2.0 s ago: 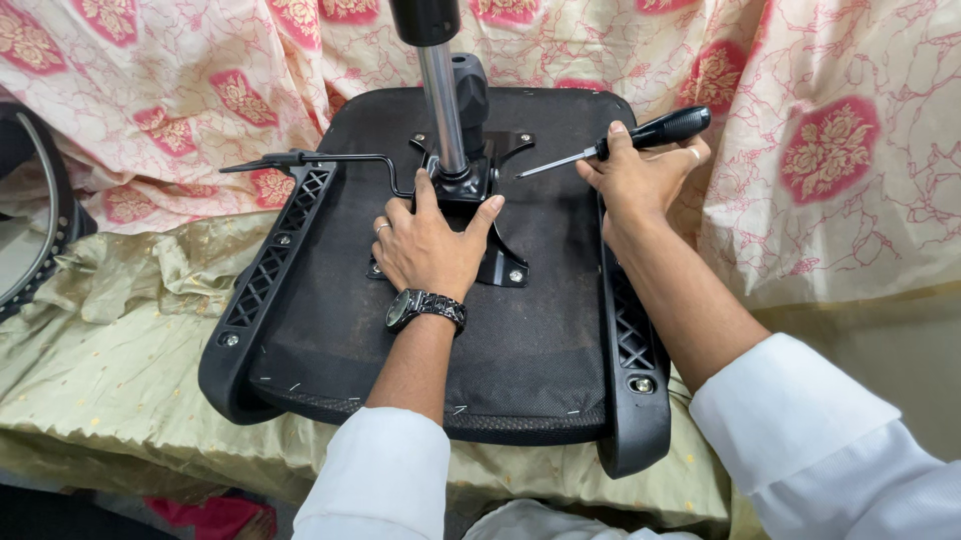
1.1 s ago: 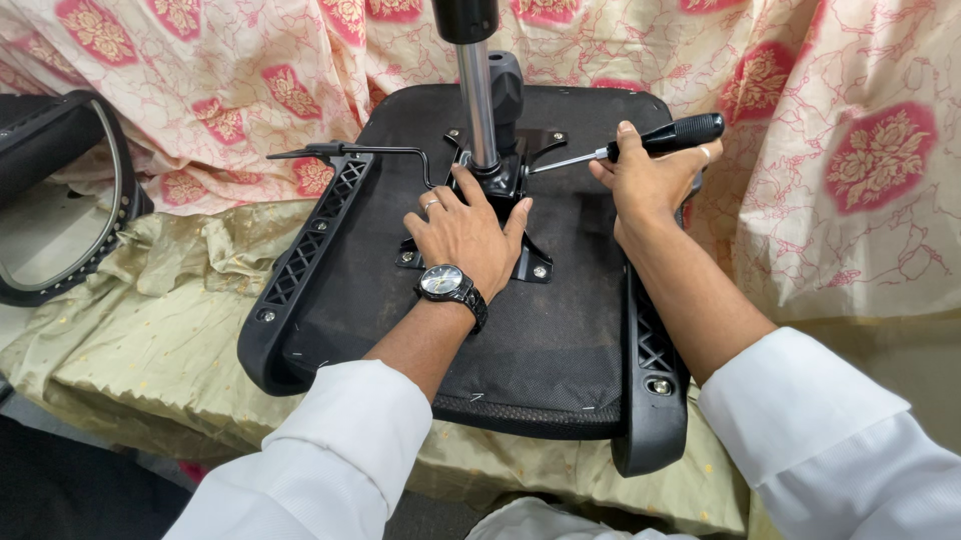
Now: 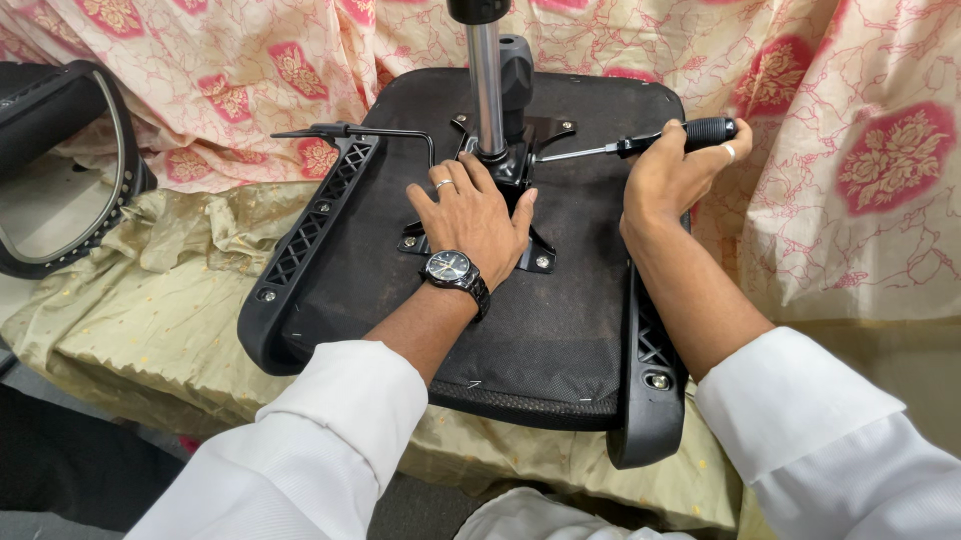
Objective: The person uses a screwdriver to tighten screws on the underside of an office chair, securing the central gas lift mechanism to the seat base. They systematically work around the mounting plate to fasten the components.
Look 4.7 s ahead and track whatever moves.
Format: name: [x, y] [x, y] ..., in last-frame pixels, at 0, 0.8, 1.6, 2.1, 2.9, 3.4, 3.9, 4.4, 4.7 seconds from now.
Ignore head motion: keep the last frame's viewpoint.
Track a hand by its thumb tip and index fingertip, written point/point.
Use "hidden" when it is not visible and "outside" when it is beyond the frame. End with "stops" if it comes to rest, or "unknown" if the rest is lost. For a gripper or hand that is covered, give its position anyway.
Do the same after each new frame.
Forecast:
black-handled screwdriver: [643, 144] [642, 138] [643, 141] [638, 134] [643, 136] [642, 141] [634, 135] [680, 140] [611, 205]
left hand: [529, 194]/[462, 155] [528, 194]/[459, 154] [527, 195]/[459, 155] [526, 193]/[459, 152] [528, 193]/[462, 152] [528, 193]/[460, 153] [522, 199]/[452, 154] [440, 226]/[404, 209] [417, 243]/[425, 249]
right hand: [679, 119]/[750, 112] [686, 112]/[738, 119] [676, 127]/[741, 121] [658, 121]/[743, 109] [661, 120]/[742, 117] [669, 125]/[740, 116] [655, 117]/[735, 107] [724, 124]/[762, 132] [623, 144]/[632, 147]

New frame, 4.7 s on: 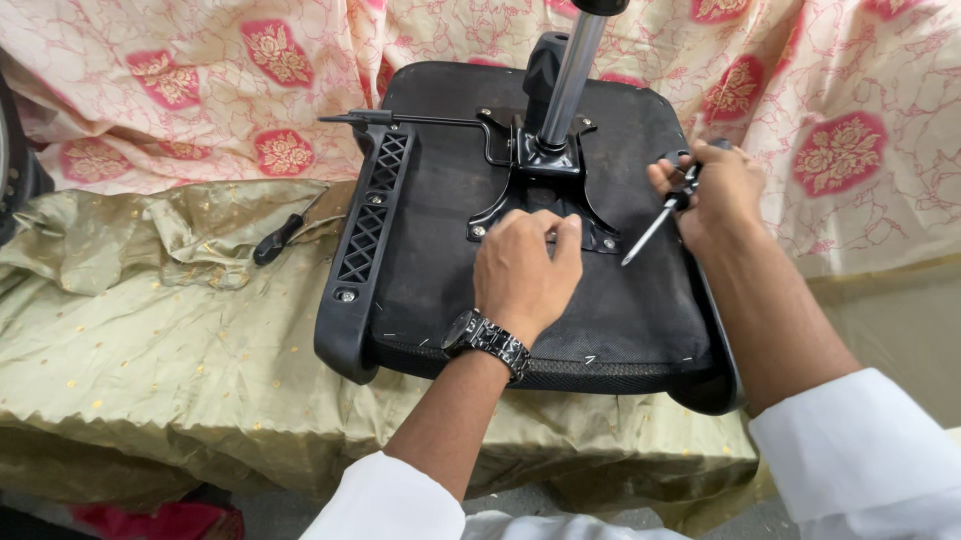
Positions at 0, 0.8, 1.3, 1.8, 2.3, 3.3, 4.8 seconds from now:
black-handled screwdriver: [680, 195] [535, 161] outside [464, 16] [462, 14] outside [485, 8]
left hand: [576, 219]/[560, 228] [535, 186]/[531, 196] [444, 1]/outside [474, 36]/[457, 5] [471, 30]/[455, 3] [482, 39]/[483, 45] [472, 78]/[471, 70]
right hand: [699, 142]/[703, 145] [552, 138]/[575, 91] [605, 129]/[604, 124] [599, 153]/[600, 151] [594, 146]/[596, 144] outside outside

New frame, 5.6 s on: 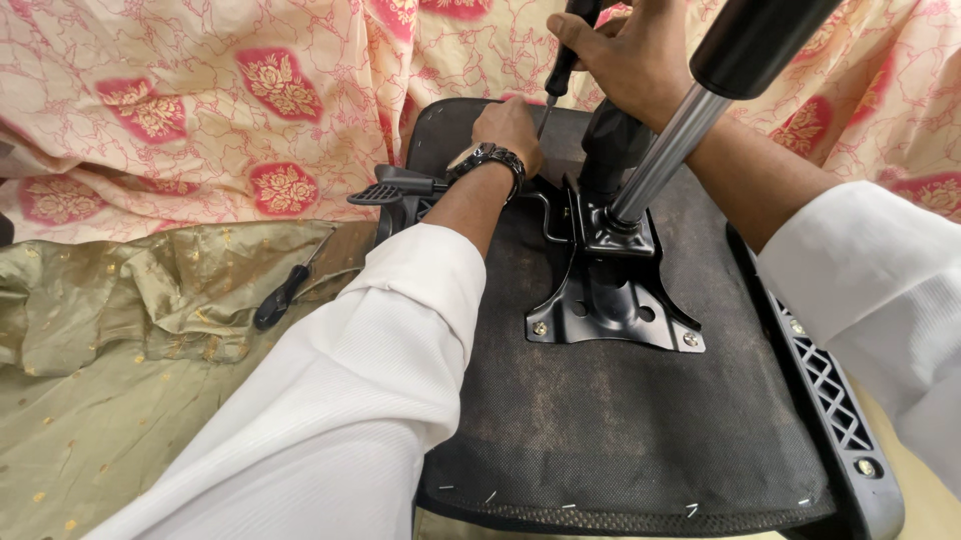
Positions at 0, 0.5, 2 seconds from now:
black-handled screwdriver: [559, 75] [567, 9] [281, 347]
left hand: [526, 145]/[521, 127] [542, 50]/[531, 63] [291, 384]/[298, 394]
right hand: [559, 19]/outside outside [688, 300]/[684, 293]

